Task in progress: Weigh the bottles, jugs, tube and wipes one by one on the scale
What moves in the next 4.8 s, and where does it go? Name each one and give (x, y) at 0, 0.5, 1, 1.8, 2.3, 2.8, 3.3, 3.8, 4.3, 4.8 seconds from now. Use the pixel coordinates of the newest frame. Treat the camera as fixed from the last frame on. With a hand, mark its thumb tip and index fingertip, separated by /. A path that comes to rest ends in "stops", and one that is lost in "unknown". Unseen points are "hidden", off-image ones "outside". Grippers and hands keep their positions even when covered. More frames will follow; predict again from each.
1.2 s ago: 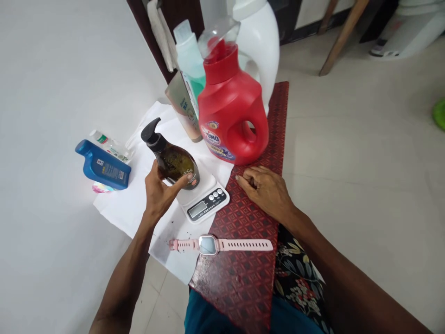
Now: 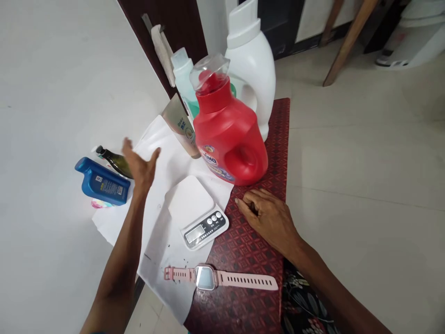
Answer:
beige conditioner tube: (181, 125) (169, 127) (154, 173) (160, 172) (111, 178) (103, 178) (107, 173) stops
red detergent jug: (228, 133) (228, 133) (228, 133) (228, 133) (228, 133) (228, 133) (228, 133) (218, 129) (196, 131) (151, 176)
left hand: (158, 148)/(127, 138) (178, 131)/(174, 131) (175, 181)/(170, 178) (186, 196)/(174, 185) (132, 188)/(128, 192) (128, 183)/(115, 192) (254, 170)/(228, 160) (257, 129)/(253, 157) (185, 149)/(194, 181) (124, 208)/(140, 223)
right hand: (239, 198)/(250, 212) (242, 197)/(252, 212) (238, 200)/(248, 212) (237, 201)/(248, 212) (234, 202)/(248, 214) (236, 200)/(248, 214) (240, 198)/(241, 207) (239, 201)/(234, 203) (241, 200)/(242, 209) (241, 200)/(251, 213)

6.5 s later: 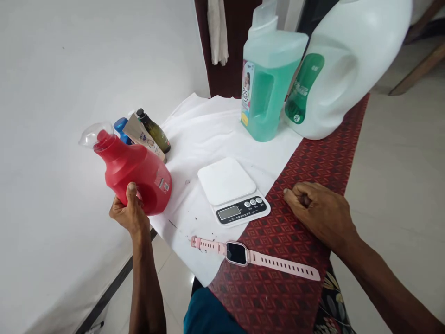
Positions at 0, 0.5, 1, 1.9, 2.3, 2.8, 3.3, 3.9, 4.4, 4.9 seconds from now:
red detergent jug: (134, 173) (131, 163) (128, 157) stops
clear jug of green liquid: (266, 82) (266, 82) (266, 82) (261, 79) (237, 74) (212, 140) (210, 136) (196, 113) (183, 111) (196, 96)
left hand: (130, 181)/(131, 204) (107, 170)/(121, 183) (149, 139)/(142, 142) (274, 54)/(250, 86) (246, 50)/(209, 98) (210, 141)/(186, 167) (196, 154)/(190, 169) (181, 100)/(171, 133) (170, 99)/(166, 106) (196, 80)/(168, 89)
right hand: (286, 189)/(306, 206) (287, 189)/(305, 206) (294, 187)/(307, 202) (297, 187)/(298, 199) (296, 187)/(308, 202) (292, 187)/(306, 202) (292, 187)/(307, 203) (292, 186)/(307, 201) (295, 185)/(307, 200) (297, 187)/(304, 200)

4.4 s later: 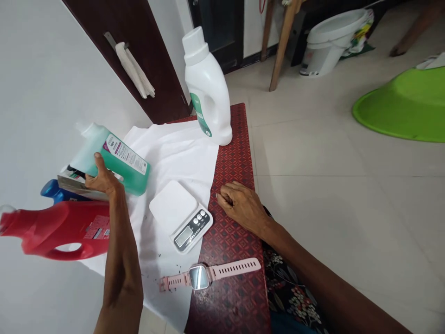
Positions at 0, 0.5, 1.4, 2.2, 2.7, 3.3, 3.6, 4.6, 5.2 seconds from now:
red detergent jug: (63, 230) (63, 230) (63, 230) (63, 230) (63, 230) (63, 230) (63, 230) (63, 230) (72, 230)
clear jug of green liquid: (115, 160) (118, 148) (108, 147) stops
white detergent jug: (208, 89) (208, 89) (208, 100) (130, 180) (127, 184) (124, 183) (132, 134) (149, 125) (149, 124)
left hand: (97, 154)/(96, 160) (113, 136)/(91, 147) (212, 81)/(198, 112) (107, 196)/(110, 226) (112, 205)/(124, 225) (112, 207)/(121, 221) (110, 134)/(115, 165) (150, 134)/(142, 138) (72, 228)/(20, 251)
right hand: (221, 194)/(229, 204) (223, 194)/(229, 204) (220, 193)/(222, 202) (220, 195)/(230, 205) (220, 195)/(230, 205) (218, 195)/(230, 205) (219, 194)/(231, 205) (218, 196)/(231, 208) (211, 200)/(229, 210)

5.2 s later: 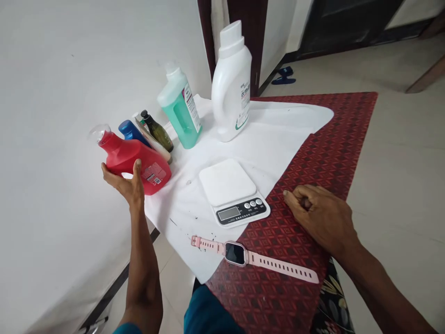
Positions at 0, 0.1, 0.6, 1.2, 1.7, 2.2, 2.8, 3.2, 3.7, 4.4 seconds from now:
red detergent jug: (136, 163) (136, 163) (133, 170) (188, 152) (212, 144) (208, 145) (223, 144) (324, 53) (349, 62) (342, 66)
left hand: (140, 161)/(104, 162) (138, 160)/(108, 160) (134, 177)/(130, 197) (180, 168)/(169, 191) (204, 161)/(193, 180) (178, 171)/(178, 170) (218, 149)/(190, 172) (336, 21)/(271, 92) (364, 47)/(323, 89) (237, 82)/(223, 97)
right hand: (283, 190)/(303, 209) (282, 190)/(302, 209) (287, 190)/(303, 206) (291, 189)/(307, 204) (296, 188)/(311, 204) (294, 189)/(309, 204) (295, 188)/(309, 204) (293, 189)/(296, 201) (295, 189)/(296, 201) (297, 188)/(305, 204)

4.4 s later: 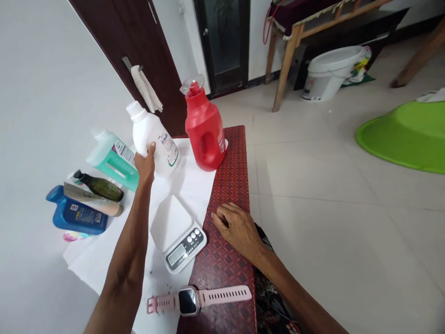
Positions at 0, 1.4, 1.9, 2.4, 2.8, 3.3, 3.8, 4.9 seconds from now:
clear jug of green liquid: (115, 161) (115, 161) (115, 161) (115, 161) (115, 161) (115, 161) (115, 161) (111, 180)
white detergent jug: (154, 141) (124, 205) (123, 201) (123, 198) (128, 184) (166, 135) (173, 131) (172, 132)
left hand: (152, 141)/(147, 151) (111, 217)/(106, 236) (98, 236)/(112, 226) (85, 237)/(109, 232) (99, 192)/(97, 208) (150, 128)/(152, 146) (164, 128)/(172, 147) (103, 179)/(104, 193)

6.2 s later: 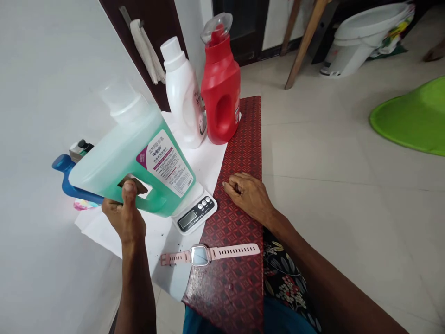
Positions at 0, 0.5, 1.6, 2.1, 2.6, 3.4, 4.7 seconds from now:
beige conditioner tube: (75, 156) (75, 156) (75, 156) (75, 156) (94, 168) (143, 166) (201, 123)
clear jug of green liquid: (137, 160) (139, 155) (154, 103) stops
left hand: (130, 179)/(140, 193) (90, 189)/(117, 185) (134, 104)/(147, 119) (131, 137)/(104, 138) (117, 169)/(108, 172) (180, 174)/(170, 168) (179, 138)/(174, 147)

